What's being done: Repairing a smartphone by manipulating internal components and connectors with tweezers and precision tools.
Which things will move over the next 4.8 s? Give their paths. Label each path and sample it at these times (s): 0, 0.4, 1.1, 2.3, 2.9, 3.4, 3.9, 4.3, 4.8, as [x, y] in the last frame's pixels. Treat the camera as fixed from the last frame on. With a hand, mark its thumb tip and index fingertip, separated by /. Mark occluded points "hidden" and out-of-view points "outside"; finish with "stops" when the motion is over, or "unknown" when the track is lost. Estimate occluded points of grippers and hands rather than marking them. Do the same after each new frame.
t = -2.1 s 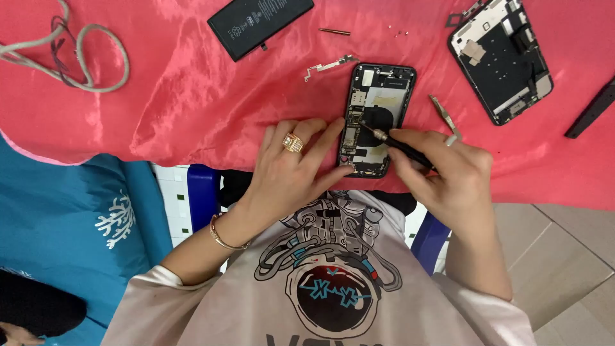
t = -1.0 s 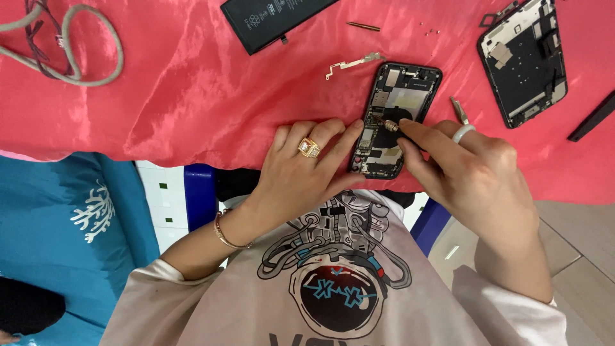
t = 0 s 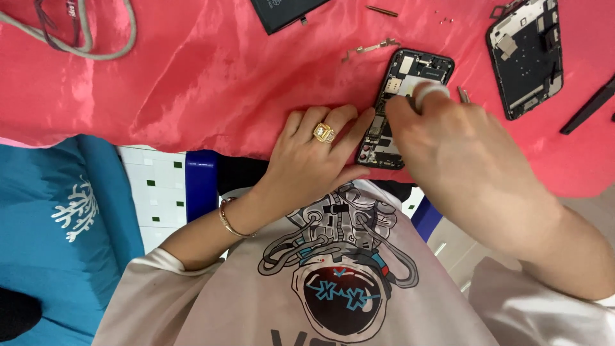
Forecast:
black precision screwdriver: [405, 114] [399, 116] [398, 113] [394, 112] [391, 105] [390, 112] [396, 110] [396, 111] [407, 113]
right hand: [441, 140]/[417, 136] [415, 117]/[425, 126] [418, 112]/[424, 126] [407, 113]/[418, 119] [432, 116]/[429, 133] [416, 112]/[425, 125] [399, 120]/[427, 125] [408, 121]/[410, 118] [413, 120]/[412, 107]

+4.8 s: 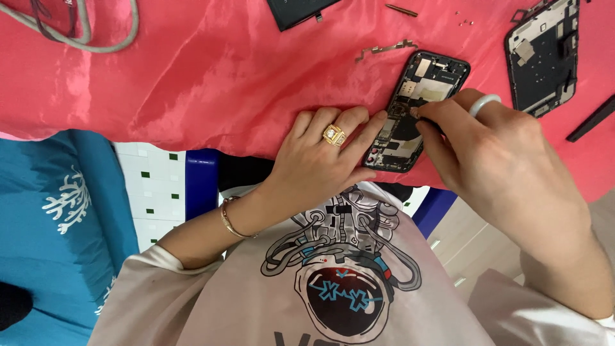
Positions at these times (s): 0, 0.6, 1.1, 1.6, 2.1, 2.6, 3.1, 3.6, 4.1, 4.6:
black precision screwdriver: [423, 118] [416, 126] [414, 120] [472, 131] [477, 135] stops
metal tweezers: hidden hidden hidden [488, 104] [510, 107] [435, 110] [418, 110] [416, 110] [496, 45] [513, 71]
left hand: [384, 175]/[379, 115] [382, 175]/[379, 116] [385, 178]/[382, 115] [394, 174]/[392, 115] [392, 171]/[396, 114] [394, 169]/[392, 113] [394, 170]/[389, 113] [393, 170]/[389, 114] [395, 170]/[393, 113] [395, 171]/[396, 114]
right hand: [429, 126]/[428, 112] [416, 135]/[423, 117] [434, 127]/[426, 124] [465, 131]/[476, 114] [522, 108]/[520, 105] [445, 124]/[453, 101] [423, 120]/[434, 102] [425, 118]/[433, 103] [518, 37]/[523, 30] [540, 61]/[547, 51]

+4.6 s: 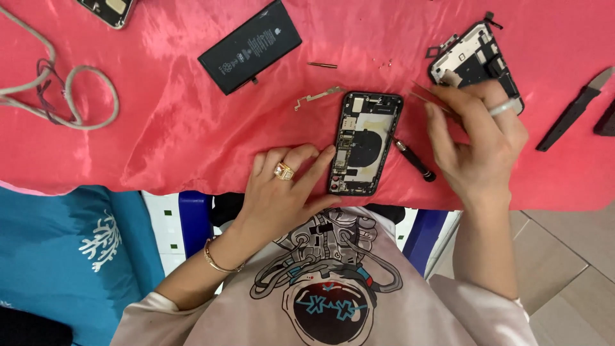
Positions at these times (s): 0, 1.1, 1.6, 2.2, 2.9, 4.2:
black precision screwdriver: [413, 159] [384, 191] [377, 192] [357, 192] [346, 192] [341, 192]
metal tweezers: [432, 100] [432, 138] stops
left hand: [344, 197]/[331, 149] [345, 198]/[333, 148] [345, 198]/[332, 148] [343, 201]/[328, 152] [341, 204]/[320, 155] [339, 205]/[318, 154]
right hand: [434, 94]/[437, 86] [386, 197]/[386, 180] [380, 198]/[380, 179] [356, 202]/[363, 178] [349, 197]/[358, 189] [348, 202]/[350, 189]

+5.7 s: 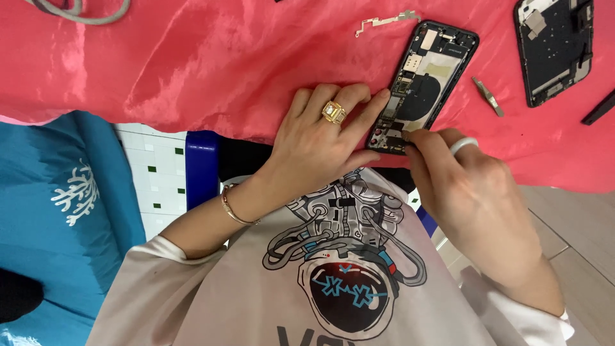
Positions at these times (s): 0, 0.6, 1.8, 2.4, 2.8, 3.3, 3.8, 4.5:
black precision screwdriver: [407, 139] [408, 140] [415, 141] [532, 89] stops
metal tweezers: [487, 96] [487, 96] [487, 96] [487, 96] [484, 97] [417, 135] [408, 133] [444, 105]
left hand: [388, 158]/[383, 93] [385, 158]/[383, 91] [388, 157]/[386, 92] [396, 156]/[396, 93] stops
right hand: [412, 152]/[414, 137] [413, 155]/[412, 139] [423, 155]/[419, 148] [517, 96]/[528, 87] [515, 106]/[516, 96] [428, 140]/[433, 125] [419, 136]/[425, 125] [465, 114]/[469, 105]

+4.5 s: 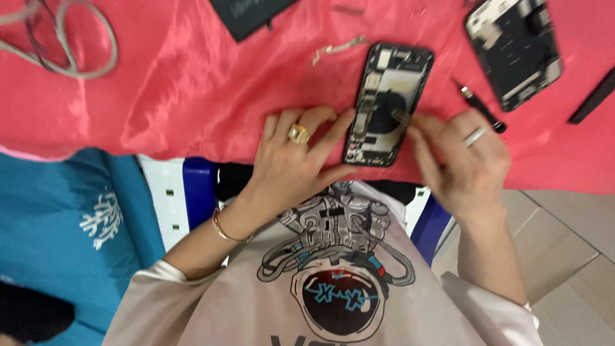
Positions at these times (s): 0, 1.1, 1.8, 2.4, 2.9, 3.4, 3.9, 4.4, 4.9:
black precision screwdriver: [480, 106] [480, 106] [396, 166] [377, 159] [371, 159] [352, 156] [351, 153] [347, 160] [359, 164]
metal tweezers: [406, 119] [437, 103] [434, 110] stops
left hand: [363, 169]/[350, 113] [362, 167]/[354, 111] [365, 169]/[350, 111] [359, 168]/[343, 112] [357, 171]/[342, 115] [355, 172]/[337, 116] [347, 173]/[337, 117] stops
right hand: [414, 127]/[417, 118] [455, 107]/[473, 91] [393, 171]/[395, 150] [380, 164]/[383, 145] [375, 161]/[378, 140] [356, 163]/[380, 174] [352, 154]/[378, 168] [352, 164]/[353, 159] [358, 162]/[361, 151]

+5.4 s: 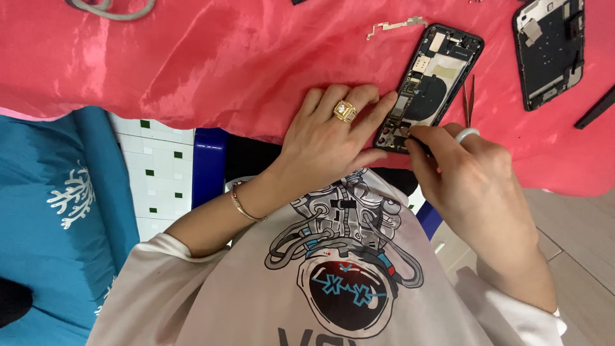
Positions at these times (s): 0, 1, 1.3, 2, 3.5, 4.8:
black precision screwdriver: [422, 145] [406, 139] [409, 141] [403, 134] [404, 136] [410, 139]

